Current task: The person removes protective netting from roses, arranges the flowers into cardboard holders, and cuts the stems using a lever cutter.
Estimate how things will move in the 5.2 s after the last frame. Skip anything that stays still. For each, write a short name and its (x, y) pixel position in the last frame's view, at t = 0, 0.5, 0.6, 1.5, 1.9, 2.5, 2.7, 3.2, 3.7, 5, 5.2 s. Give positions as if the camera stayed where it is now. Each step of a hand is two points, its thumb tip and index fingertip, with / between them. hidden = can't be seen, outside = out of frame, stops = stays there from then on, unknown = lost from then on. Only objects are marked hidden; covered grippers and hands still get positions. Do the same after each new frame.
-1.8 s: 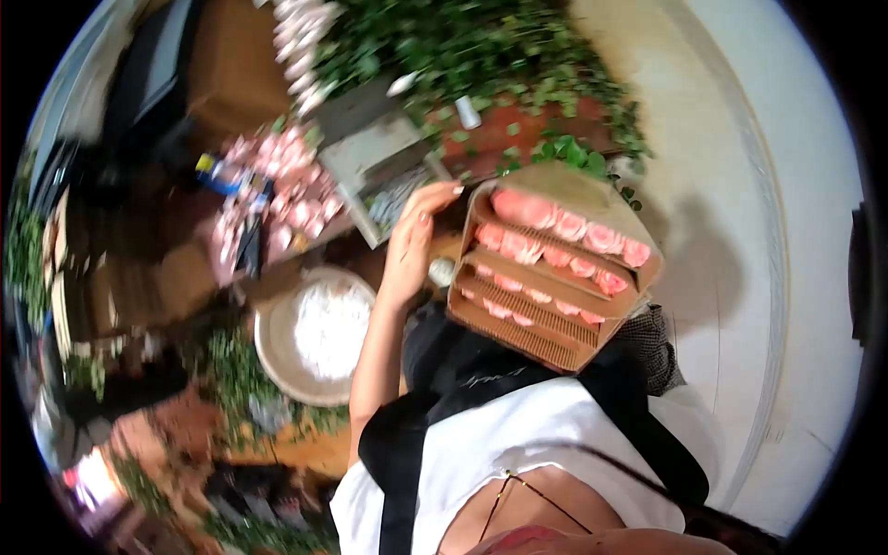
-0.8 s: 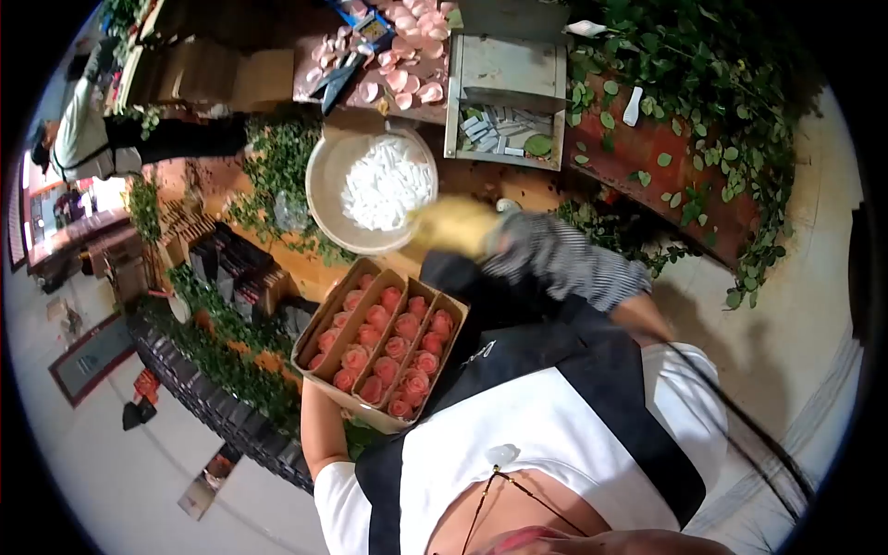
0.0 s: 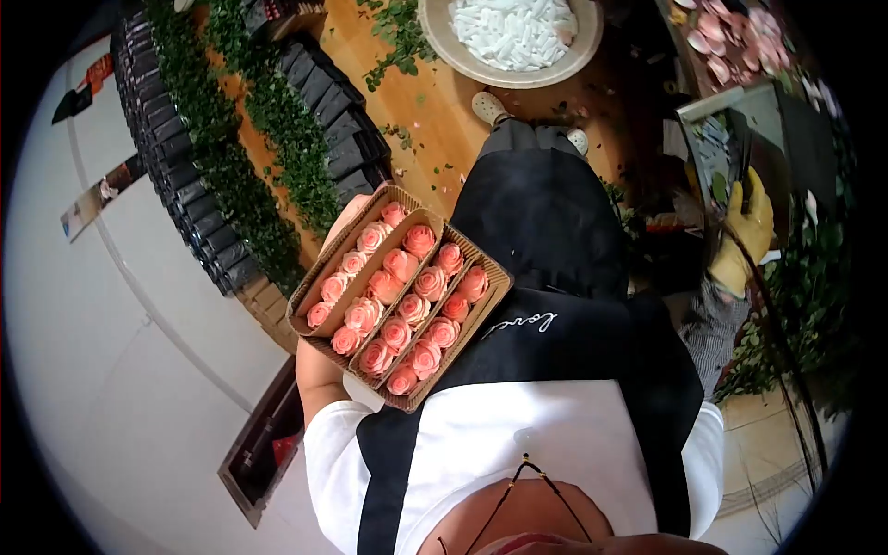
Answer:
cardboard-wrapped bouquet of pink roses: (398, 296) (349, 293) (353, 296) (377, 303) (372, 307) (376, 314) (372, 317) (378, 314) (384, 309) (367, 306) (367, 305)
metal tweezers: (742, 166) (373, 171) (367, 167) (311, 159) (274, 154) (260, 276) (258, 273) (268, 264) (277, 262) (249, 147) (251, 242)
left hand: (387, 209)/(432, 236) (312, 195)/(357, 209) (310, 200)/(360, 206) (329, 196)/(352, 198) (325, 196)/(351, 187) (325, 198)/(351, 186) (319, 199)/(346, 186) (326, 189)/(353, 177) (331, 181)/(358, 168) (327, 190)/(343, 168) (325, 192)/(344, 177)
right hand: (736, 181)/(745, 165) (396, 140)/(366, 141) (382, 131)/(354, 135) (293, 150)/(299, 150) (276, 157)/(268, 149) (264, 296)/(261, 285) (260, 289)/(257, 277) (272, 282)/(269, 272) (279, 290)/(270, 273) (257, 165)/(247, 153) (249, 251)/(246, 237)

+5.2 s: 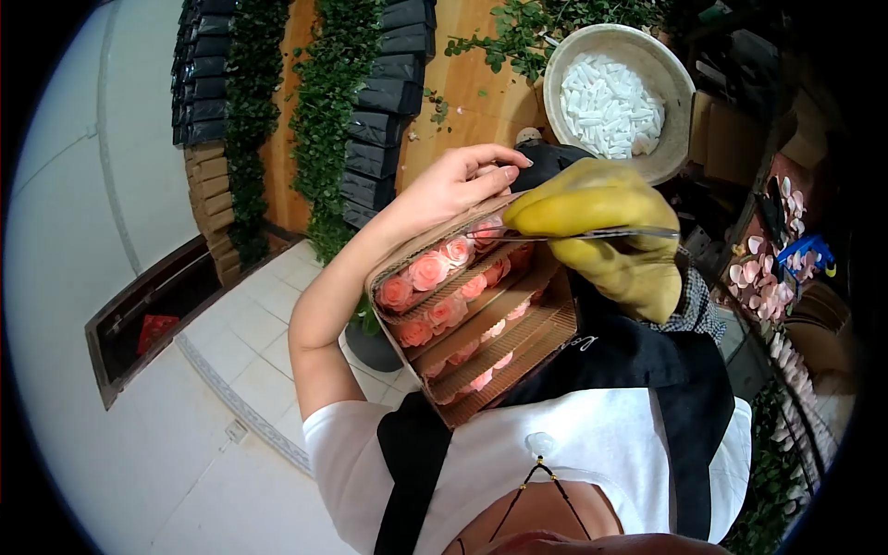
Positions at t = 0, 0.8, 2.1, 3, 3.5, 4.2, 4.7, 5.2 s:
cardboard-wrapped bouquet of pink roses: (472, 305) (473, 309) (480, 313) (475, 304) (473, 264) (484, 246) (465, 255) (465, 260)
metal tweezers: (576, 234) (556, 248) (573, 236) (666, 166) (682, 231) (690, 359) (636, 311) (643, 321)
left hand: (514, 173)/(525, 169) (517, 177)/(527, 173) (528, 181)/(537, 177) (517, 177)/(524, 163) (470, 152)/(504, 123) (521, 116)/(541, 101) (497, 129)/(518, 111) (501, 131)/(518, 116)
right hand: (559, 236)/(544, 206) (523, 263)/(512, 237) (550, 254)/(538, 235) (678, 168)/(655, 144) (705, 315)/(710, 314) (708, 347)/(709, 312) (611, 329)/(607, 292) (625, 339)/(618, 303)

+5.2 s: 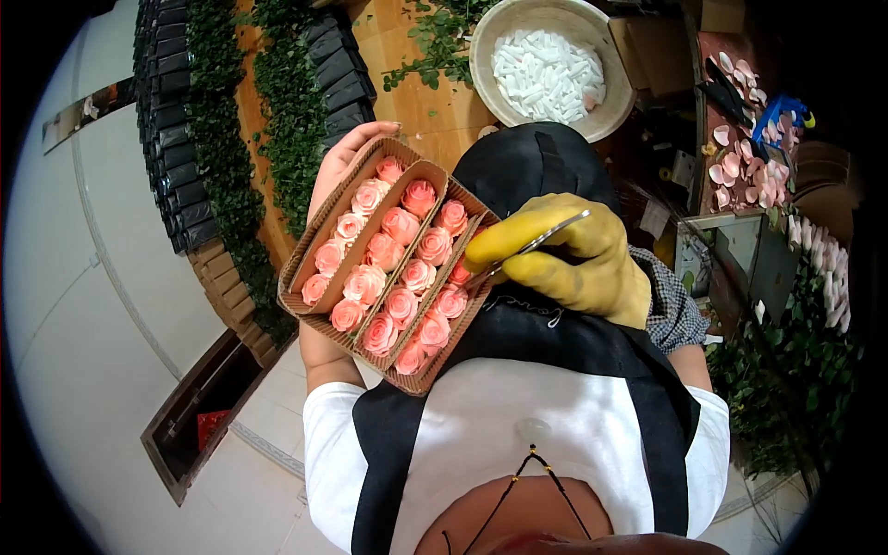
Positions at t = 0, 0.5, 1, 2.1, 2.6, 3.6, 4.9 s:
cardboard-wrapped bouquet of pink roses: (397, 264) (402, 265) (405, 257) (435, 246) (351, 183) (350, 297) (371, 293)
metal tweezers: (527, 248) (672, 154) hidden hidden hidden hidden hidden
left hand: (379, 146)/(395, 126) (377, 157)/(401, 131) (381, 148)/(404, 128) (319, 276)/(326, 226) (360, 272)/(324, 247) (395, 390)/(401, 396) (397, 390)/(405, 395)
right hand: (512, 273)/(489, 241) (678, 164)/(678, 146) (702, 266)/(706, 271) (464, 201)/(445, 184) (400, 179)/(387, 169) (330, 286)/(325, 288) (381, 292)/(373, 294)

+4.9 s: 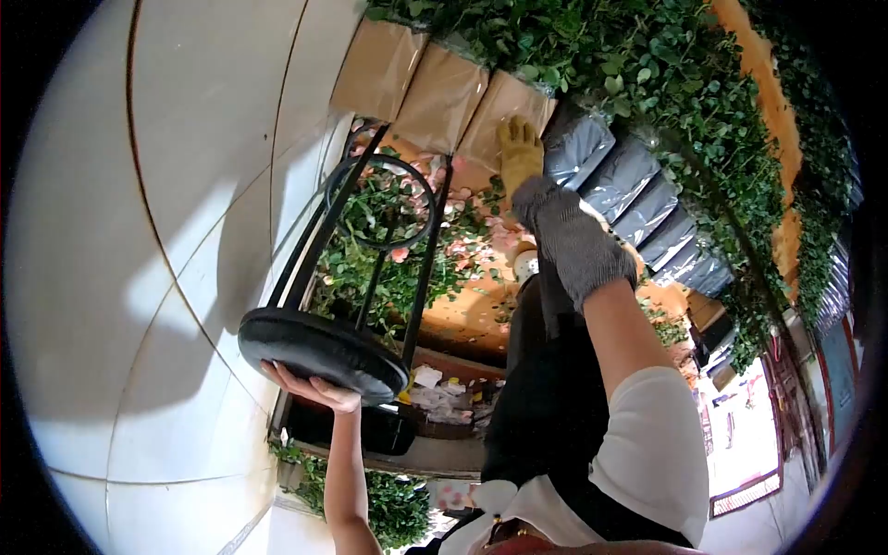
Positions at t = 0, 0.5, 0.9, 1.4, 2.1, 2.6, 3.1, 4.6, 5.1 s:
large corrugated cardboard wrapper: hidden hidden hidden hidden hidden hidden hidden outside (494, 540)
left hand: (312, 384)/(273, 360) (310, 381)/(278, 371) (507, 452)/(498, 447) (508, 448)/(509, 443) (518, 469)/(518, 462) (535, 426)/(540, 420) (532, 424)/(538, 417) outside (472, 533)/(477, 533)
right hand: (502, 152)/(507, 121) (549, 267)/(554, 250) (562, 391)/(560, 370) (451, 432)/(438, 420) (448, 531)/(445, 531) (457, 518)/(454, 517) (456, 517)/(453, 516) (482, 525)/(483, 524) (478, 540)/(479, 536)

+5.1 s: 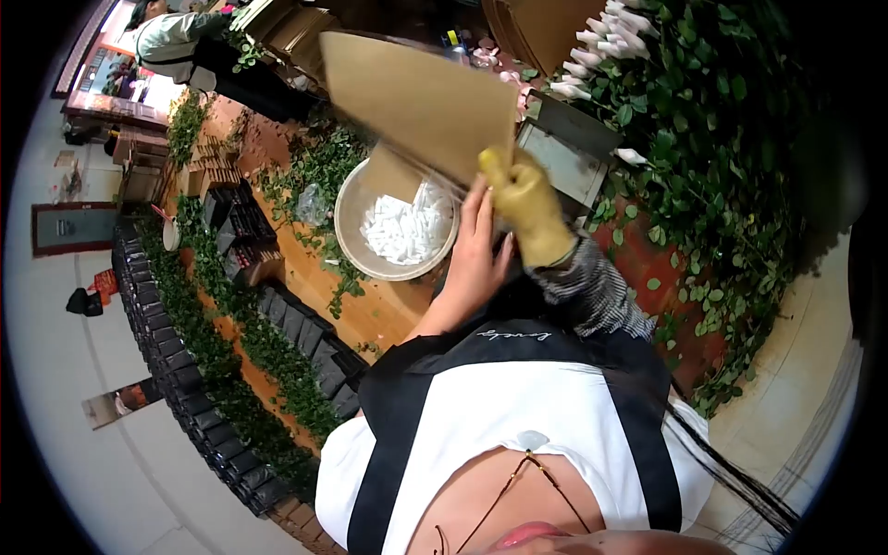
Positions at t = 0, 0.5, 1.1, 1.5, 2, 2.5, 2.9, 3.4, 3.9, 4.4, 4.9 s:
large corrugated cardboard wrapper: (420, 108) (363, 233) (502, 161) (598, 137) (563, 158) (566, 152) (564, 168) (568, 150) (568, 153) (577, 166) (577, 169)
left hand: (500, 233)/(487, 192) (315, 199)/(313, 184) (384, 151)/(413, 126) (496, 109)/(489, 113) (543, 177)/(556, 166) (541, 195)/(570, 160) (544, 194)/(571, 160) (542, 192)/(571, 161) (545, 185)/(564, 160) (351, 90)/(343, 87) (373, 86)/(335, 77)
right hand: (481, 158)/(481, 170) (447, 293)/(438, 290) (587, 165)/(582, 100) (701, 151)/(703, 142) (592, 137)/(595, 134) (585, 127)/(570, 107) (581, 127)/(581, 109) (575, 201)/(570, 176) (571, 164)/(564, 133) (567, 199)/(571, 154) (566, 195)/(571, 154)

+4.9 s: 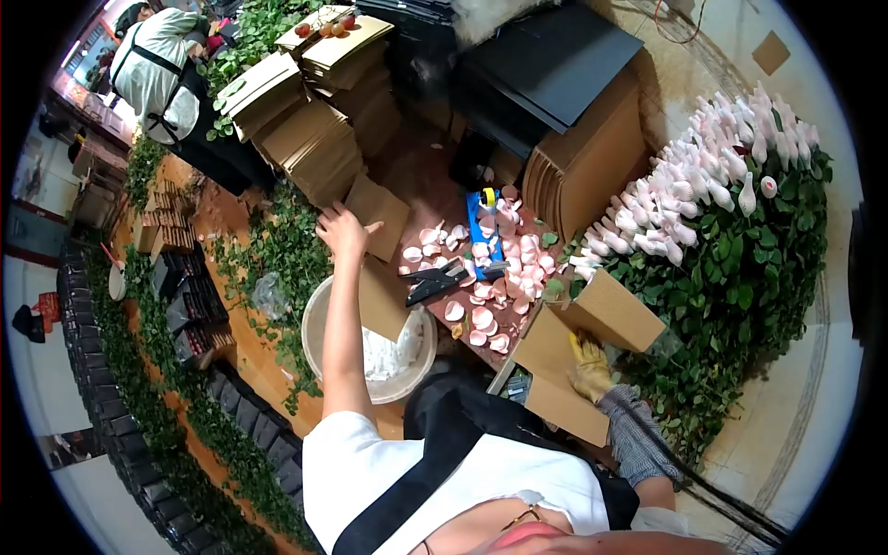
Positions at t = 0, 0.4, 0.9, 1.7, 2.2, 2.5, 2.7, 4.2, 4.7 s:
large corrugated cardboard wrapper: (580, 350) (576, 352) (577, 353) (563, 355) (555, 344) (572, 350) (550, 323) (544, 334) (544, 333)
small stack of cardboard dividers: (376, 215) (398, 220) (407, 219) (401, 223) stops
small cardboard divider: hidden hidden hidden (547, 344) (541, 348) (567, 365) (549, 332) stops
long-stemmed rose with white netting: (628, 335) (628, 335) (628, 335) (628, 335) (628, 335) (628, 335) (628, 335) (634, 339) (663, 363)
left hand: (380, 227)/(335, 204) (399, 224)/(376, 205) (424, 234)/(386, 199) (549, 338)/(541, 334) (551, 343)/(540, 340) (540, 357)/(534, 355) (536, 361)/(535, 349) (547, 352)/(539, 345) (536, 348)/(546, 335)
right hand: (567, 374)/(577, 334) (567, 376)/(576, 334) (569, 374)/(576, 336) (572, 372)/(570, 345) (557, 356)/(562, 335) (591, 390)/(585, 364) (564, 404)/(570, 385) (688, 395)/(687, 390) (682, 460)/(689, 453)

